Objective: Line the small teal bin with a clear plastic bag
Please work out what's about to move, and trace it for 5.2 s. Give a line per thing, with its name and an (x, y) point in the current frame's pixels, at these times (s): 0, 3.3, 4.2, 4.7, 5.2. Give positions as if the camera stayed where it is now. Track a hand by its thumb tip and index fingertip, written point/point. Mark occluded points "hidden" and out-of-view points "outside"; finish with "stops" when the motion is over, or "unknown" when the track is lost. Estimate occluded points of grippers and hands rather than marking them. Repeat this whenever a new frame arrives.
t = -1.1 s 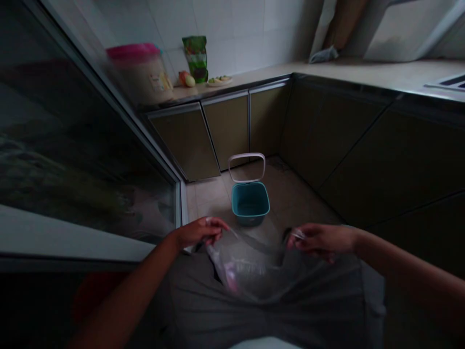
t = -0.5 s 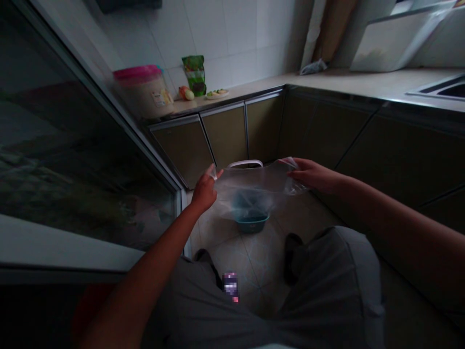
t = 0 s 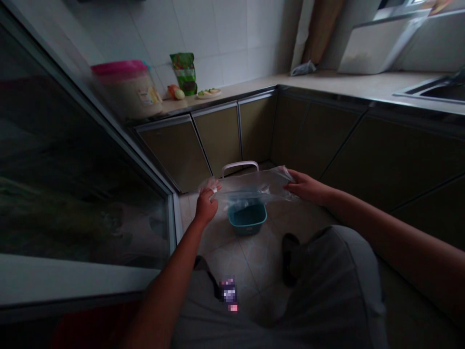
clear plastic bag: (248, 189) (239, 201) (245, 207) stops
left hand: (213, 200)/(221, 187) (219, 194)/(217, 186) (222, 209)/(232, 200) (222, 213)/(229, 193) (224, 214)/(229, 195)

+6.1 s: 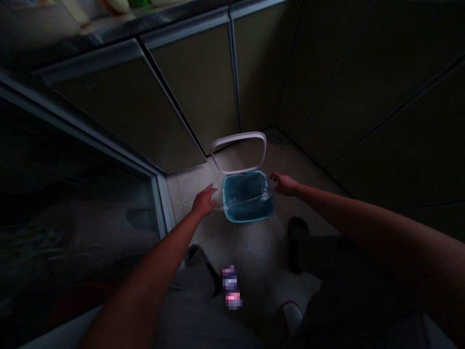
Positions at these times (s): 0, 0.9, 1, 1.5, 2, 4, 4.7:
left hand: (215, 202)/(218, 189) (224, 211)/(225, 210) (224, 213)/(225, 212) (224, 222)/(226, 222) (225, 224)/(227, 223) (227, 218)/(223, 194) (210, 176)/(207, 170)

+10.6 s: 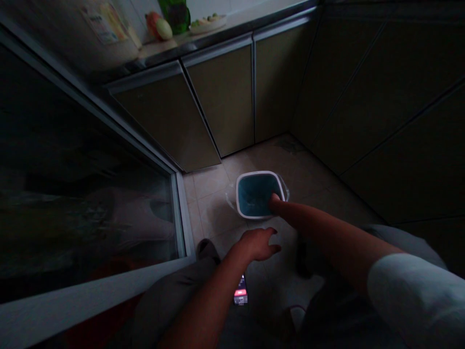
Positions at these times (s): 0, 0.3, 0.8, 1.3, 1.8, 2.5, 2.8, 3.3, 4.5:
white bin rim ring: hidden (259, 195) (260, 196) (260, 196) (260, 196) (260, 196) (260, 195) (259, 189) (256, 152)
left hand: (281, 250)/(276, 231) (268, 241)/(266, 236) (243, 221)/(238, 224) (245, 184)/(239, 187) (237, 178)/(218, 143) (250, 213)/(252, 205) (256, 244)/(257, 230) (256, 241)/(260, 218) (246, 213)/(246, 210)

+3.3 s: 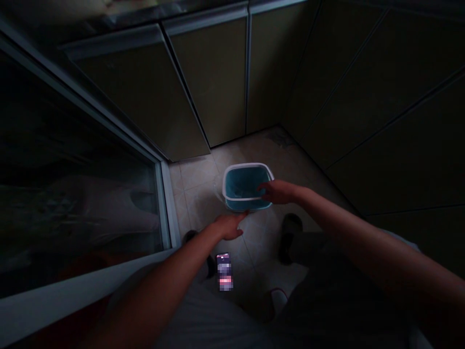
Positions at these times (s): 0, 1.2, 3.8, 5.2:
clear plastic bag: (246, 187) (246, 187) (267, 261) (252, 232)
white bin rim ring: (248, 182) (246, 143) (245, 147) (245, 147)
left hand: (242, 233)/(248, 211) (234, 205)/(234, 203) (140, 280)/(172, 242) (221, 200)/(214, 186)
right hand: (263, 197)/(258, 192) (269, 150)/(266, 137) (420, 246)/(416, 254) (290, 198)/(295, 197)

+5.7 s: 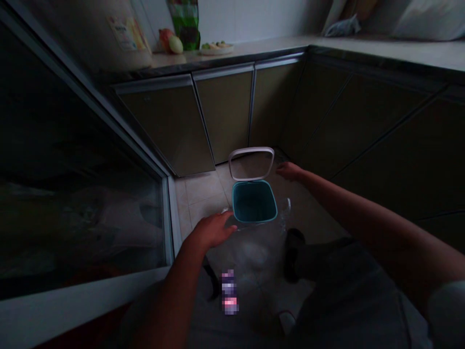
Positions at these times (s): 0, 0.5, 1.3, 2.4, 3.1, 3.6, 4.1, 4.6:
white bin rim ring: (251, 164) (252, 170) (256, 201) stops
left hand: (235, 227)/(234, 213) (230, 225)/(229, 213) (233, 232)/(231, 225) (267, 255)/(235, 233) (216, 159)/(228, 181) (237, 191)/(231, 197) (228, 219)/(228, 218) (232, 219)/(231, 216)
right hand: (276, 172)/(277, 172) (274, 170)/(277, 166) (299, 227)/(293, 224) (310, 193)/(320, 206) (308, 143)/(296, 166) (276, 183)/(284, 192) (271, 218)/(271, 219) (273, 220)/(274, 223)

